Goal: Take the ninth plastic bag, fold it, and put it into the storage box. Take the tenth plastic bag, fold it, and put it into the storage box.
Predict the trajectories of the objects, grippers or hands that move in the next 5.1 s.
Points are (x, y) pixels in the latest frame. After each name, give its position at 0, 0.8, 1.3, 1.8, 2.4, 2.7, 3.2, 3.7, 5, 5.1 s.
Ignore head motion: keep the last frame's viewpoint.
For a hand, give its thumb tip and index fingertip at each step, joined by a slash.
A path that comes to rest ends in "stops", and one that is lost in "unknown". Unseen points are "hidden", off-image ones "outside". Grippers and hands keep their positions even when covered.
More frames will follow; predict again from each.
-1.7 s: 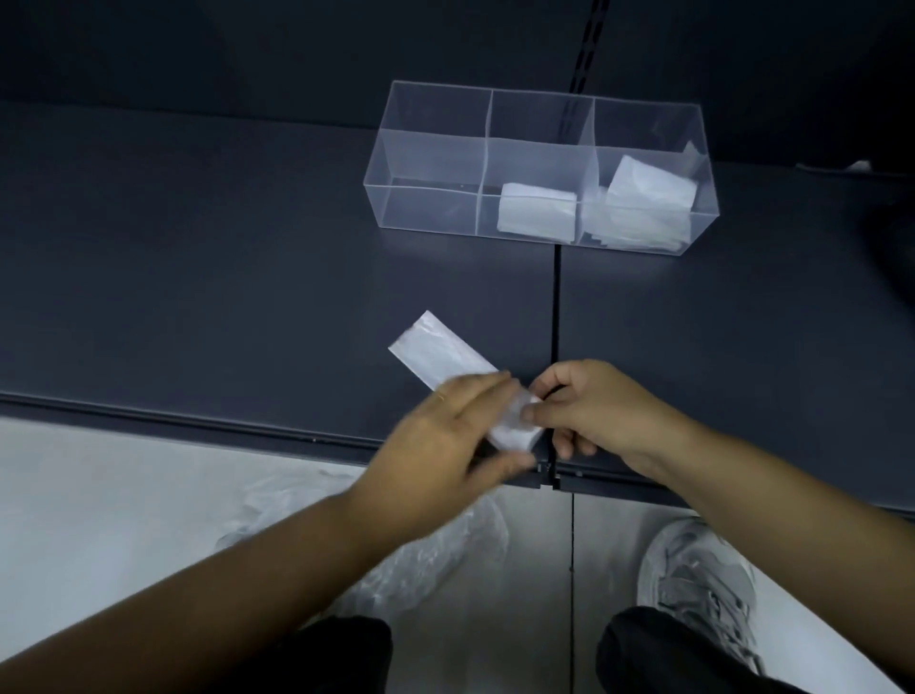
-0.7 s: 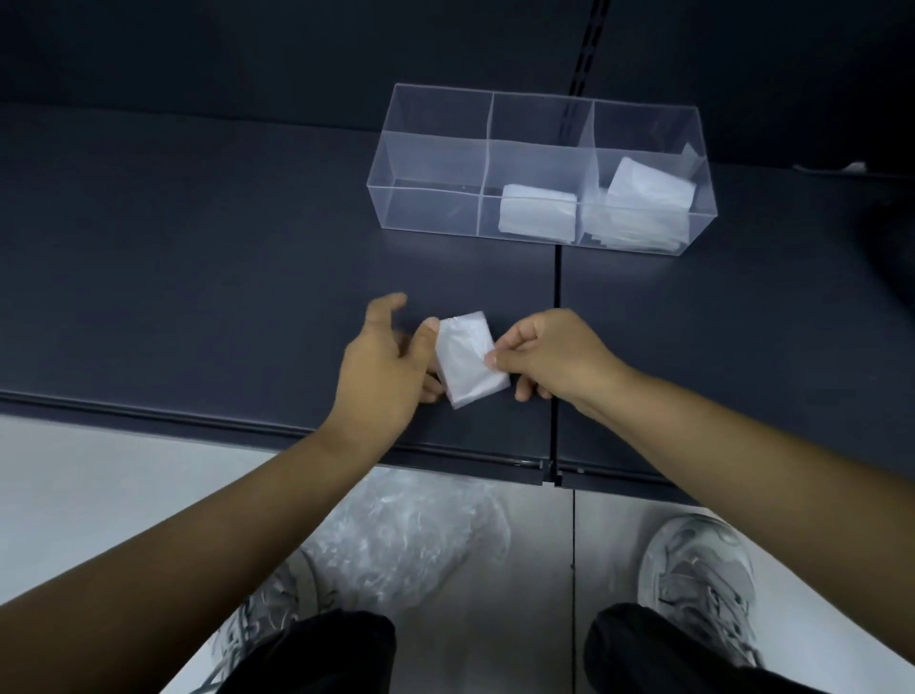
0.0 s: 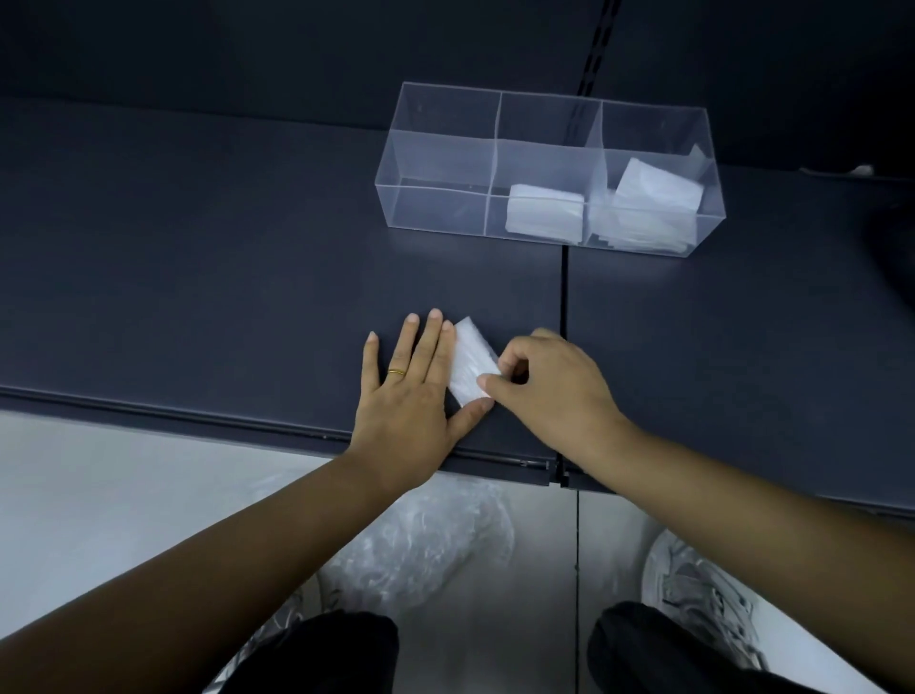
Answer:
translucent plastic bag: (473, 361) (481, 347) (540, 189) (541, 191) (533, 184) stops
translucent plastic bag: hidden hidden hidden hidden hidden hidden (440, 487) (539, 428) (549, 413) (530, 426)
left hand: (486, 391)/(442, 322) (483, 346)/(475, 344) (423, 380)/(424, 358) (427, 388)/(423, 361) (407, 401)/(404, 348) (403, 403)/(399, 347) (333, 309)/(417, 359) (460, 363)/(467, 353) (443, 270)/(431, 332) (433, 261)/(449, 329)
right hand: (479, 375)/(499, 381) (511, 337)/(517, 343) (562, 187)/(587, 176) (571, 158)/(576, 164) (445, 394)/(459, 404) (449, 598)/(421, 556) (518, 420)/(507, 411) (665, 325)/(672, 302) (613, 374)/(612, 346) (634, 350)/(638, 357)

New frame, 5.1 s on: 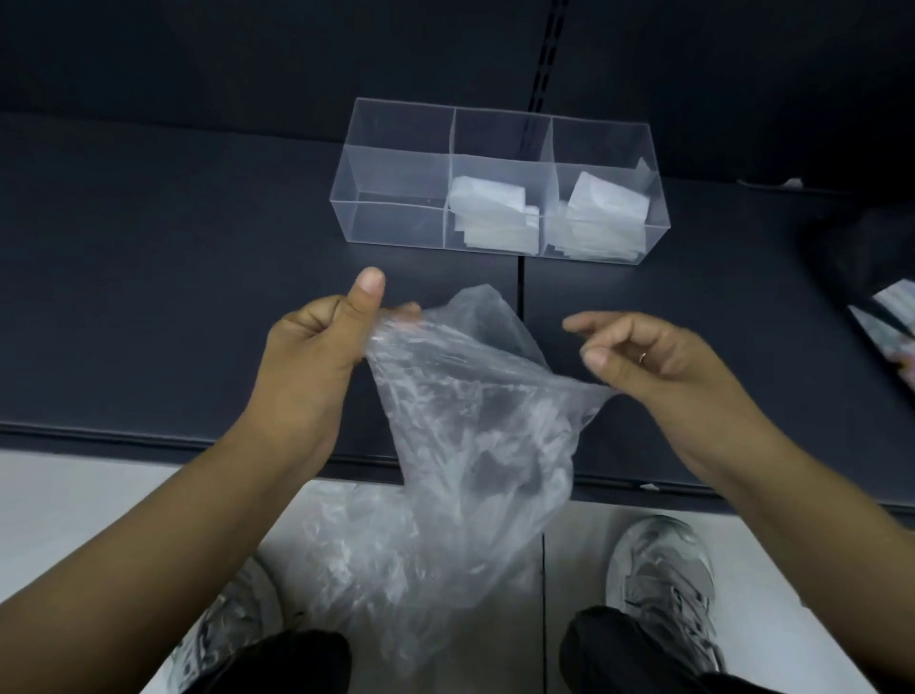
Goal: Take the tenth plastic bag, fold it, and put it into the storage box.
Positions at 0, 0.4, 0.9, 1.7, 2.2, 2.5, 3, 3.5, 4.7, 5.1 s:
translucent plastic bag: (479, 436) (431, 497) (509, 484) (406, 379) (408, 366) (420, 359) (417, 373) (433, 366) (443, 371) (454, 373)
left hand: (375, 276)/(399, 342) (361, 274)/(369, 361) (369, 280)/(371, 311) (311, 291)/(320, 309) (310, 283)/(312, 303) (320, 261)/(335, 286) (352, 455)/(361, 464) (331, 446)/(337, 443) (400, 385)/(393, 350) (410, 428)/(382, 359)
right hand: (580, 358)/(583, 365) (511, 465)/(509, 459) (570, 312)/(552, 319) (596, 314)/(587, 314) (617, 279)/(611, 291) (656, 255)/(656, 260) (511, 429)/(521, 424) (629, 438)/(626, 387) (473, 391)/(465, 335) (587, 381)/(614, 326)

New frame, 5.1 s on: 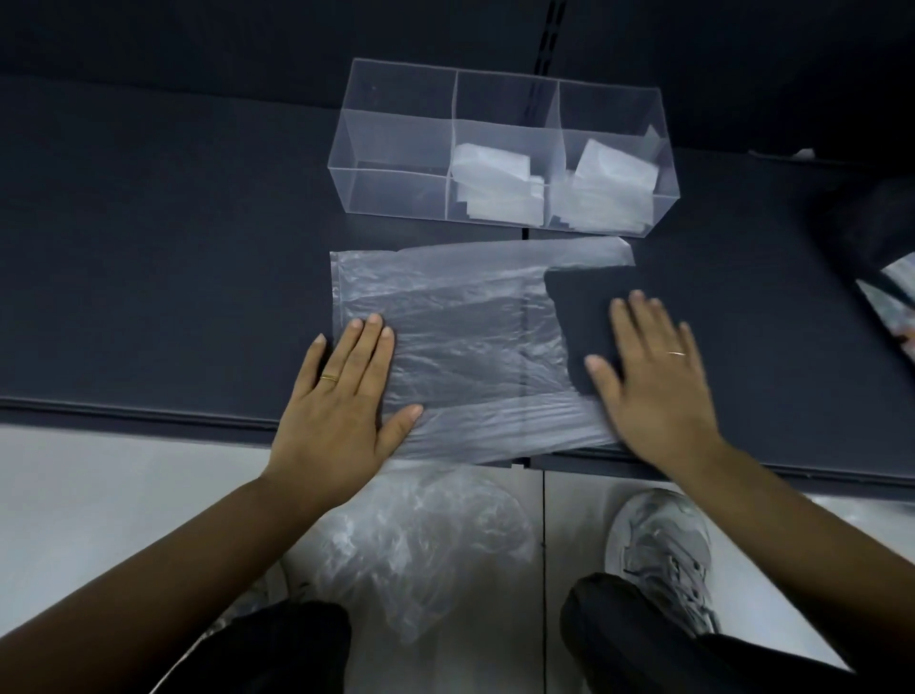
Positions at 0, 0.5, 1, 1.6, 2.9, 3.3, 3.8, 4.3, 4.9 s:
translucent plastic bag: (457, 348) (452, 341) (426, 353) (437, 317) (442, 320) (452, 315) (446, 313) (449, 306) (481, 301)
left hand: (414, 403)/(384, 334) (361, 445)/(394, 409) (327, 427)/(354, 416) (327, 266)/(317, 289) (416, 391)/(386, 298) (430, 375)/(425, 326) (405, 348)/(414, 341) (282, 292)/(294, 287) (422, 380)/(406, 311)
right hand: (592, 356)/(619, 301) (434, 498)/(423, 416) (598, 439)/(596, 448) (608, 274)/(622, 297) (541, 379)/(540, 347) (543, 348)/(542, 357) (509, 333)/(502, 333) (525, 288)/(529, 291) (412, 360)/(411, 294)

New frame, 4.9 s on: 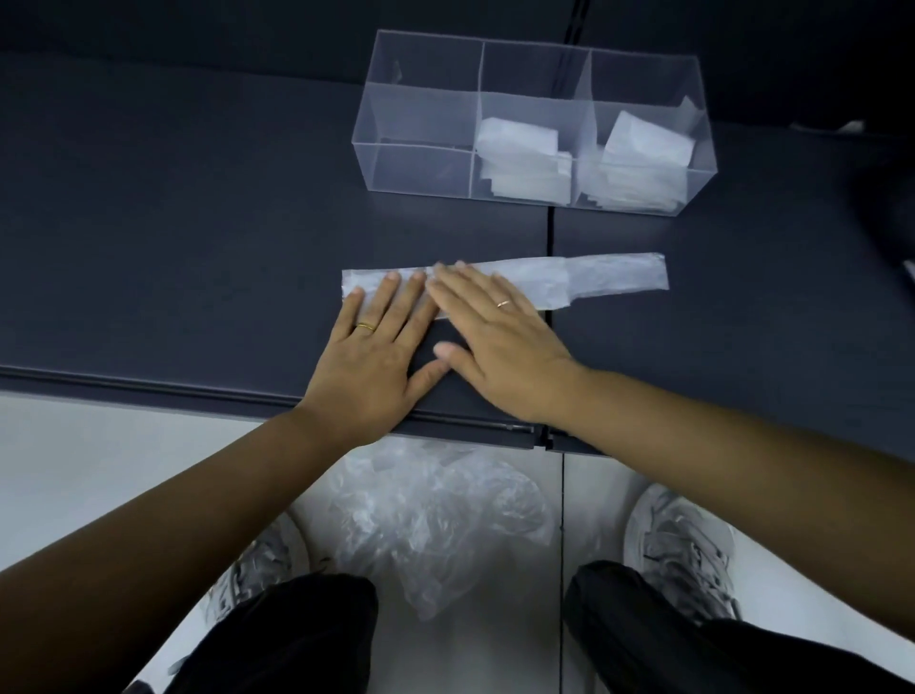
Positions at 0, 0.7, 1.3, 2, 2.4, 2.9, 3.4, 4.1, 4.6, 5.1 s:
translucent plastic bag: (508, 279) (507, 287) (516, 322) (496, 320) (490, 331) (479, 313) (482, 297) (466, 302) (468, 296) (479, 311)
left hand: (447, 358)/(431, 290) (449, 355)/(432, 291) (599, 436)/(580, 319) (509, 324)/(534, 322) (401, 252)/(418, 261) (537, 409)/(520, 328) (476, 306)/(478, 327) (439, 289)/(438, 263) (472, 326)/(438, 257) (485, 325)/(482, 289)
right hand: (437, 339)/(436, 272) (635, 267)/(642, 254) (670, 380)/(659, 358) (539, 369)/(535, 344) (544, 354)/(551, 337) (535, 325)/(541, 326) (506, 343)/(498, 315) (471, 295)/(487, 302) (470, 307)/(492, 314) (491, 303)/(495, 276)

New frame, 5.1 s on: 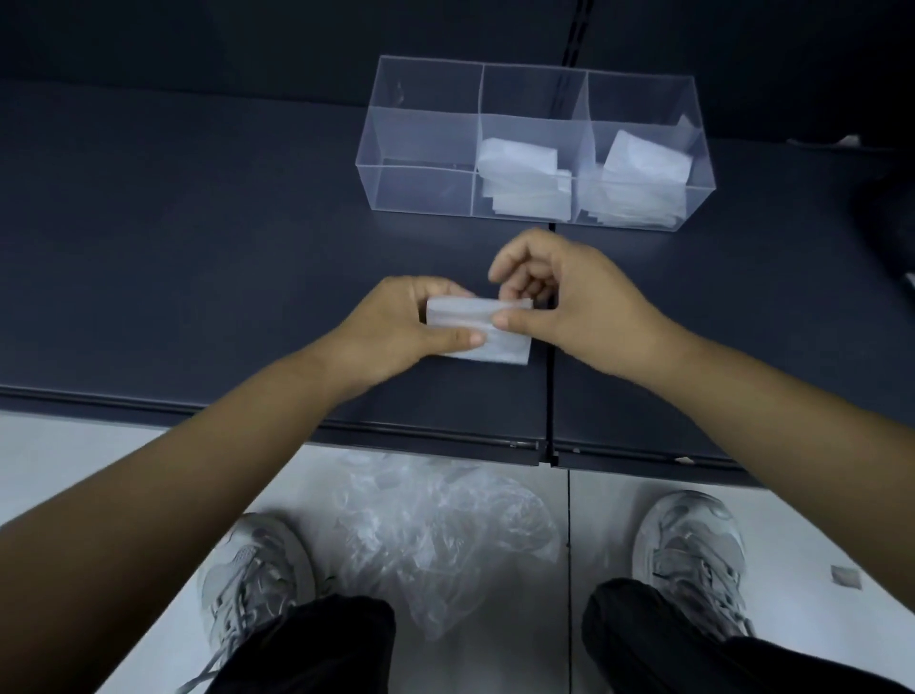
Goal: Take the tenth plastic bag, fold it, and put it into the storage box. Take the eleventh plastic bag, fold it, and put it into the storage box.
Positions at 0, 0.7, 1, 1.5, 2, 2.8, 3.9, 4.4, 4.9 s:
translucent plastic bag: (480, 329) (518, 167) (499, 170) (519, 170) stops
translucent plastic bag: hidden hidden hidden hidden (462, 459) (525, 305) (549, 367) (509, 440) (427, 369)
left hand: (487, 342)/(484, 307) (444, 366)/(445, 346) (450, 379)/(443, 334) (419, 404)/(403, 341) (360, 330)/(409, 347) (441, 408)/(471, 363) (405, 357)/(398, 383) (419, 334)/(430, 316) (348, 250)/(346, 280)
right hand: (492, 321)/(496, 294) (543, 163)/(556, 143) (497, 155)/(523, 179) (457, 598)/(425, 533) (492, 418)/(498, 428) (518, 414)/(492, 389) (688, 182)/(628, 223) (544, 331)/(539, 328) (639, 261)/(630, 281)

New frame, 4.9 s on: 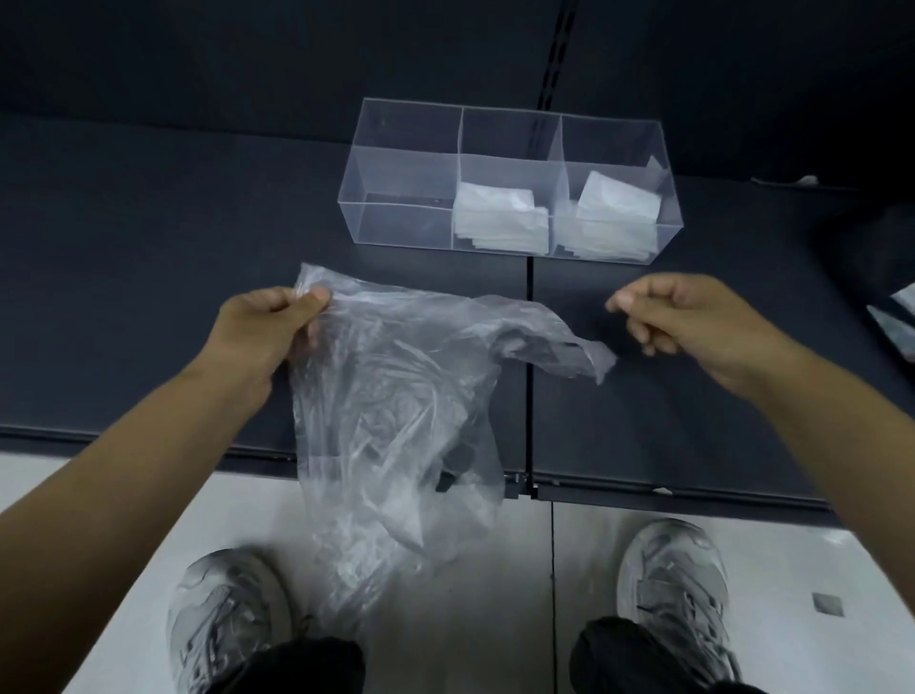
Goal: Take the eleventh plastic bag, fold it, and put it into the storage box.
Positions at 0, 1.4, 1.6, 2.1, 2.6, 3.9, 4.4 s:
translucent plastic bag: (407, 401) (418, 360) (416, 364) (410, 359) (428, 363) (449, 393) (430, 383)
left hand: (328, 284)/(326, 312) (321, 265)/(324, 290) (278, 286)/(300, 316) (326, 432)/(323, 418) (334, 441)/(330, 414) (376, 539)/(367, 428) (370, 474)/(387, 471)
right hand: (611, 296)/(603, 314) (635, 249)/(663, 214) (566, 354)/(588, 303) (619, 329)/(624, 333) (629, 375)/(635, 370) (609, 389)/(634, 337) (541, 462)/(535, 457)

